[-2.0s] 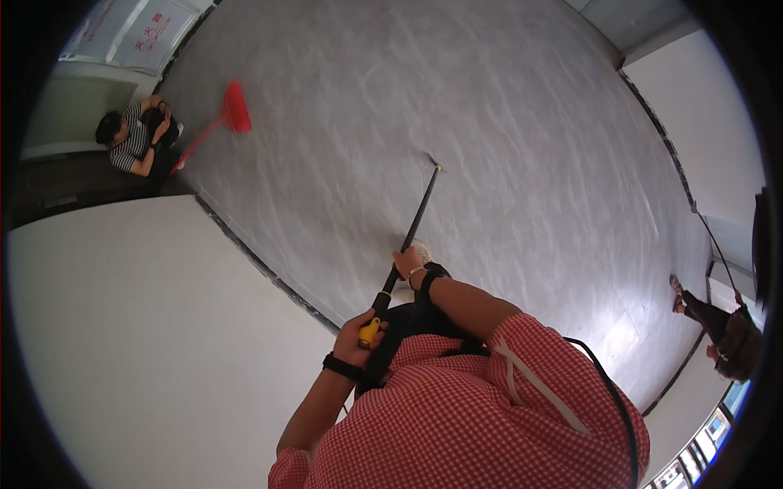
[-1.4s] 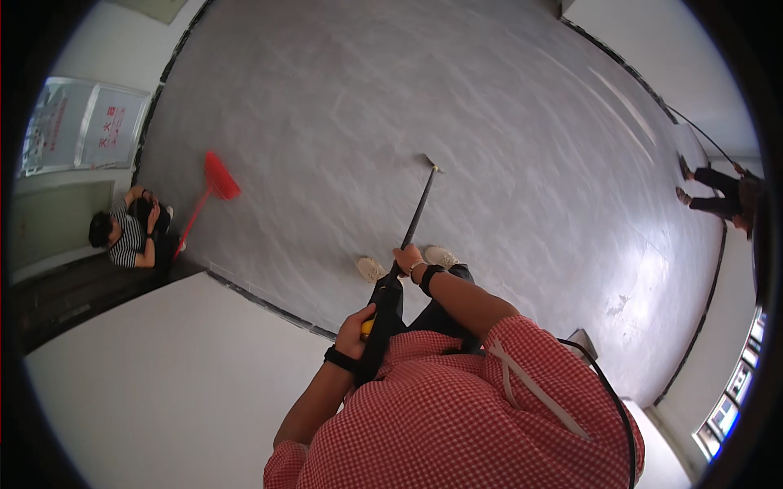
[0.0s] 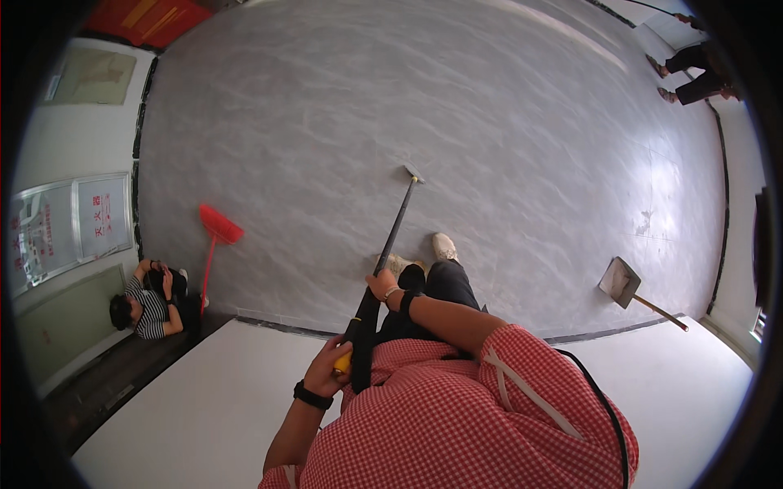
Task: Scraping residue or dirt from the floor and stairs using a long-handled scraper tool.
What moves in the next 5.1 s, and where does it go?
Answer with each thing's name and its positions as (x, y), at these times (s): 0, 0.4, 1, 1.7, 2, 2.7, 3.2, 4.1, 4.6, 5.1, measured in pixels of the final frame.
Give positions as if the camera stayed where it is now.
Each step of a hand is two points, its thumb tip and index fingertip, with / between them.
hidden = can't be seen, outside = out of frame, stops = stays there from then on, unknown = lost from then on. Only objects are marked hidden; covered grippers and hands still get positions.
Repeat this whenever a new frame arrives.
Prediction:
long black floor scraper with yellow grip: (382, 262) (410, 240) (415, 250) (417, 251) (398, 271) (406, 239) (439, 190) (463, 179) (482, 185) (488, 166)
left hand: (346, 342)/(352, 339) (384, 314)/(388, 315) (392, 335)/(397, 333) (394, 339)/(396, 337) (380, 364)/(386, 364) (370, 324)/(376, 325) (420, 255)/(425, 263) (453, 236)/(448, 237) (458, 236)/(457, 233) (465, 216)/(461, 210)
right hand: (369, 277)/(377, 276) (399, 246)/(403, 253) (401, 264)/(410, 263) (403, 269)/(412, 268) (387, 294)/(396, 292) (379, 279)/(386, 284) (417, 214)/(411, 221) (431, 194)/(424, 200) (448, 197)/(441, 201) (456, 177)/(445, 186)

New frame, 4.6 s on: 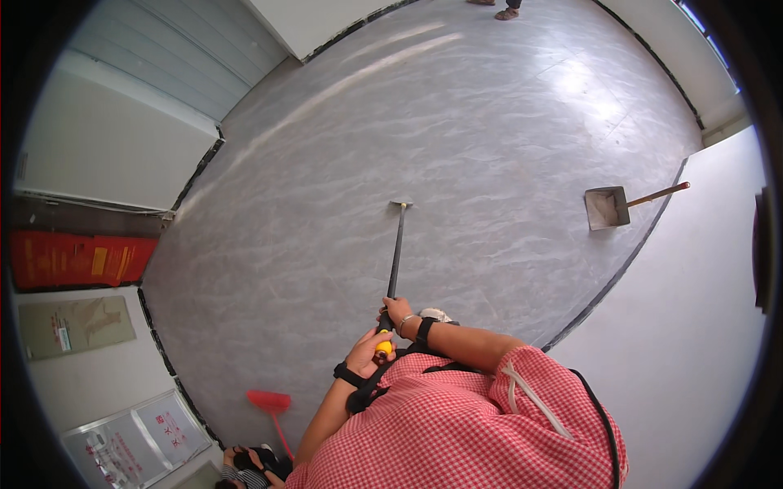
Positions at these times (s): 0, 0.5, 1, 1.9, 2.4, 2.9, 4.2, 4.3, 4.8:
long black floor scraper with yellow grip: (394, 276) (391, 255) (371, 215) (377, 172) (379, 161) (379, 163) (367, 159) (369, 152) (360, 160)
left hand: (389, 334)/(391, 330) (385, 316)/(385, 311) (355, 266)/(355, 263) (351, 210)/(351, 211) (351, 190)/(350, 192) (347, 196)/(346, 197) (341, 196)/(343, 204) (349, 184)/(349, 193) (334, 188)/(336, 198)
right hand: (383, 298)/(383, 303) (381, 277)/(380, 288) (364, 239)/(361, 249) (363, 198)/(366, 207) (364, 184)/(370, 193) (362, 192)/(369, 200) (356, 190)/(365, 198) (360, 178)/(371, 189) (353, 186)/(364, 191)

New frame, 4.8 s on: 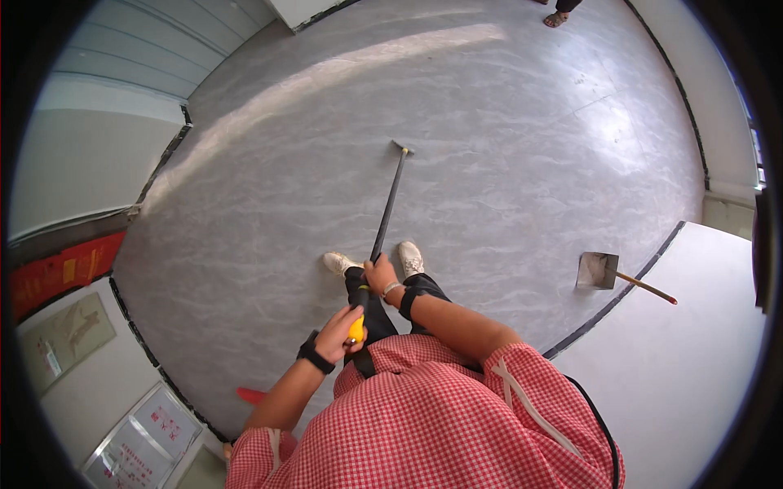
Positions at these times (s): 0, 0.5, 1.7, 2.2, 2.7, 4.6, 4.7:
long black floor scraper with yellow grip: (379, 242) (405, 231) (404, 228) (412, 215) (416, 201) (464, 277) (466, 279)
left hand: (359, 310)/(360, 319) (388, 292)/(387, 302) (382, 300)/(381, 308) (390, 283)/(389, 292) (404, 262)/(406, 272) (314, 223)/(316, 225) (315, 222)/(318, 224)
right hand: (365, 261)/(375, 261) (393, 250)/(402, 246) (390, 253)/(402, 249) (397, 239)/(408, 236) (410, 221)/(414, 221) (455, 299)/(452, 304) (456, 300)/(453, 305)

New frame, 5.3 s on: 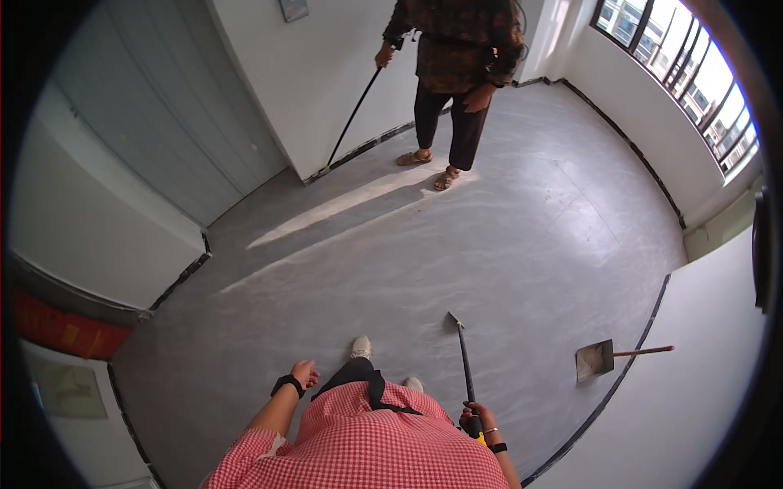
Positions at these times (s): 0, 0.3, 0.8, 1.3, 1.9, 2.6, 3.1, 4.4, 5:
long black floor scraper with yellow grip: (469, 379) (450, 368) (473, 361) (588, 318) (616, 288) (557, 273) (582, 265) (617, 220) (643, 205)
left hand: (314, 362)/(314, 364) (302, 352)/(302, 355) (303, 320)/(304, 323) (315, 291)/(315, 295) (350, 263)/(348, 267) (475, 204)/(471, 208) (460, 200)/(457, 204) (556, 160)/(551, 163) unknown
right hand: (470, 404)/(466, 404) (449, 390)/(446, 390) (479, 372)/(474, 372) (579, 318)/(577, 322) (603, 293)/(600, 297) (551, 290)/(549, 296) (576, 275)/(573, 275) (614, 222)/(613, 222) (640, 204)/(639, 203)

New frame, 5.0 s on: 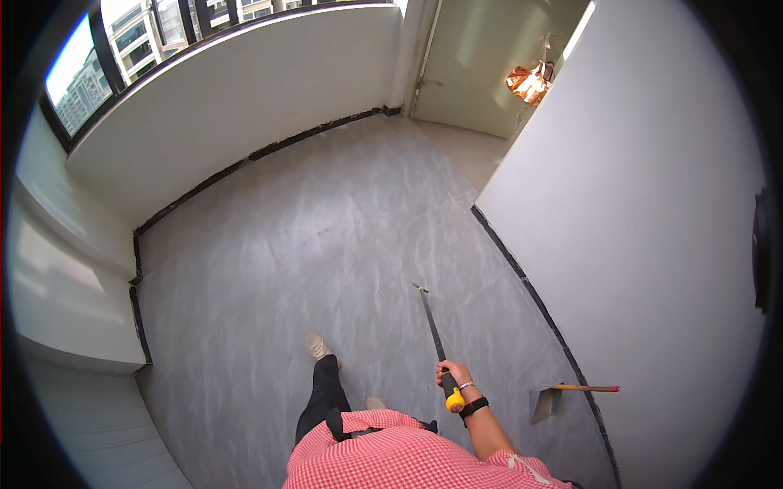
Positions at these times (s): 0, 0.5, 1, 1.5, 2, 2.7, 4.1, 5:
long black floor scraper with yellow grip: (439, 348) (413, 304) (382, 244) (371, 215) (356, 227) (372, 174) (356, 142) (353, 143)
right hand: (441, 362)/(440, 368) (410, 316)/(410, 320) (372, 247)/(370, 249) (362, 215)/(360, 217) (335, 225)/(334, 228) (363, 168)/(362, 168) (348, 135)/(347, 135) (346, 135)/(346, 135)

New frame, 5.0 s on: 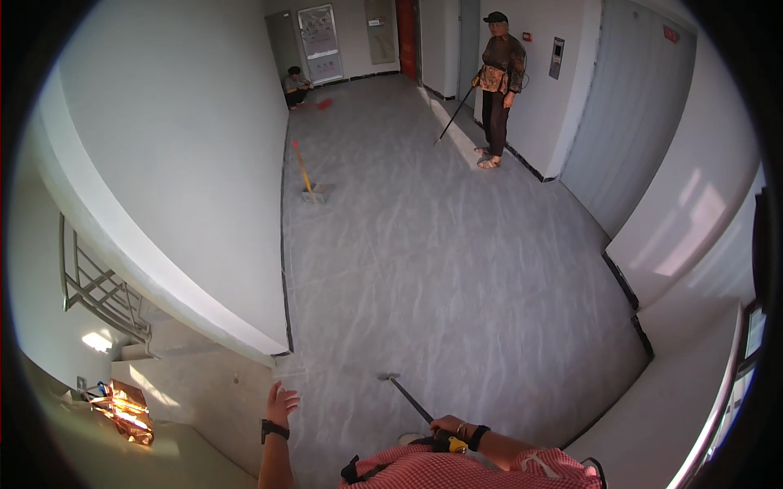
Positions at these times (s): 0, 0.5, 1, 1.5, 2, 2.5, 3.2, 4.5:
long black floor scraper with yellow grip: (423, 413) (430, 402) (415, 400) (411, 405) (407, 406) (387, 400) (396, 389) hidden
left hand: (283, 394)/(281, 387) (359, 483)/(359, 481) (356, 464)/(359, 463) (354, 475)/(355, 477) (335, 468)/(335, 468) (214, 368)/(201, 359) (325, 452)/(325, 450) (294, 476)/(300, 476)
right hand: (431, 427)/(430, 432) (441, 414)/(442, 419) (431, 406)/(430, 412) (418, 413)/(419, 421) (409, 418)/(412, 423) (384, 408)/(385, 413) (396, 397)/(397, 402) (367, 392)/(368, 392)

